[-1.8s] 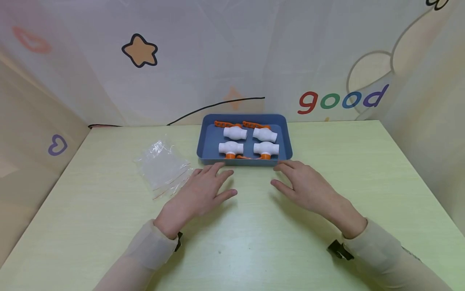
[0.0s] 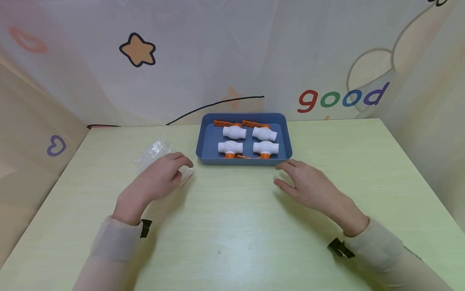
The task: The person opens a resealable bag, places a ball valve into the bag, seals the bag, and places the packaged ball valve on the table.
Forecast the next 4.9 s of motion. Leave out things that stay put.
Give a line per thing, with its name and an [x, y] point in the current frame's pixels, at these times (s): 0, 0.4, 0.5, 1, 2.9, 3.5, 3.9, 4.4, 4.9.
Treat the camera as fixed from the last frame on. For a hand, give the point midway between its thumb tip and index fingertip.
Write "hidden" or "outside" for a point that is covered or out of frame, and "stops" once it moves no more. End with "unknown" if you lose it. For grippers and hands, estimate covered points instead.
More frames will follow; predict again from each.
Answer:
clear resealable bag: [161, 163] [168, 168] [168, 168] [167, 169] [171, 174] [172, 174] [173, 174] [174, 174] [180, 176]
left hand: [190, 167] [179, 164] [177, 164] [174, 168] [181, 176] [183, 175] [185, 175] [189, 175] [197, 176]

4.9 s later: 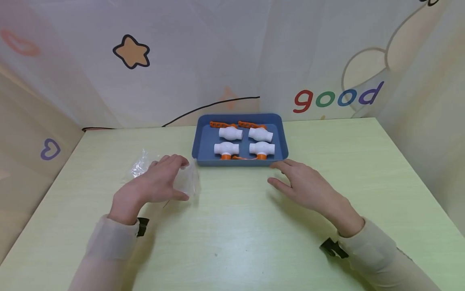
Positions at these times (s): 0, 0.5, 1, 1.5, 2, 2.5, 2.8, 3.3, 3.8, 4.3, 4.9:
clear resealable bag: [175, 178] [187, 179] [199, 181] [211, 182] [219, 184] [226, 186] [229, 186] [233, 181] stops
left hand: [194, 177] [205, 179] [217, 180] [226, 181] [234, 183] [241, 185] [243, 184] [242, 179] stops
right hand: [270, 173] [267, 174] [264, 175] [259, 178] [253, 184] [251, 188] [253, 186] [255, 181] [256, 177] [252, 177] [250, 177]

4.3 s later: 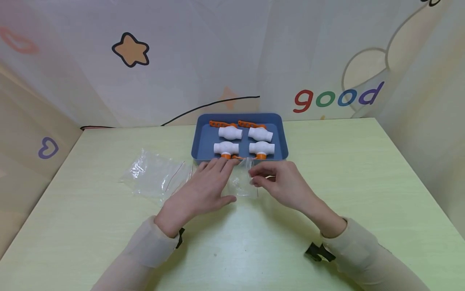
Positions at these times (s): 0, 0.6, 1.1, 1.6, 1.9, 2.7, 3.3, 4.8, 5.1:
right hand: [252, 177] [250, 177] [247, 174] [247, 173] [248, 179] [247, 180] [260, 165] [266, 147] [266, 147]

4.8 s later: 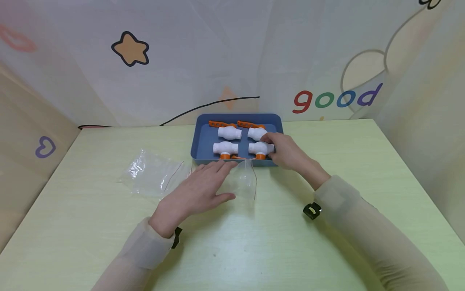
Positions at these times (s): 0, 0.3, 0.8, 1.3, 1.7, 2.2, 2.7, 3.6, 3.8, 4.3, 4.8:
clear resealable bag: [235, 183] [234, 183] [234, 183] [234, 183] [232, 182] [227, 179] [224, 178] [227, 179] stops
white ball valve with orange handle: [261, 149] [261, 149] [259, 146] [261, 147] [266, 145] [275, 143] [275, 150] [262, 164] [261, 164] [256, 167] [254, 169]
left hand: [238, 178] [237, 178] [237, 178] [237, 178] [236, 177] [231, 172] [228, 172] [232, 173] [233, 174] stops
right hand: [266, 147] [265, 147] [265, 145] [268, 144] [272, 142] [283, 140] [284, 146] [272, 160] [270, 162] [267, 164] [265, 166]

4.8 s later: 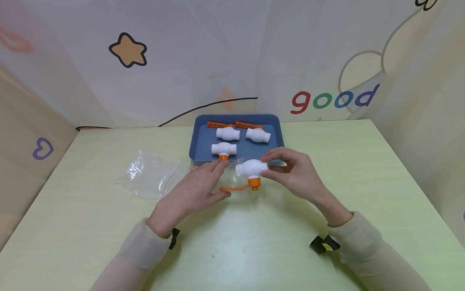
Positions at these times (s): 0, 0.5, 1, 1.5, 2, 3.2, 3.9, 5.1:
clear resealable bag: [227, 181] [229, 182] [231, 183] [234, 184] [237, 185] [240, 186] [240, 184] [238, 178]
white ball valve with orange handle: [252, 170] [250, 171] [248, 173] [247, 175] [246, 176] [246, 178] [242, 177] [235, 171]
left hand: [233, 177] [235, 178] [237, 179] [241, 180] [244, 181] [251, 182] [248, 179] [244, 170]
right hand: [263, 167] [261, 169] [260, 172] [257, 173] [255, 173] [258, 174] [260, 169] [257, 174]

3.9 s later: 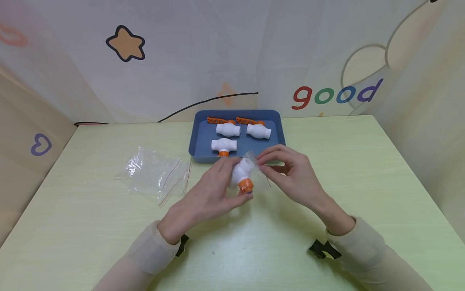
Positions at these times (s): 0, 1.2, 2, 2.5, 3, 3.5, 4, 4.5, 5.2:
left hand: [248, 176] [245, 167] [235, 157] [231, 156] [231, 159] stops
right hand: [260, 166] [257, 170] [261, 162] [262, 159] [266, 157] [267, 156] [267, 156] [268, 156] [264, 159]

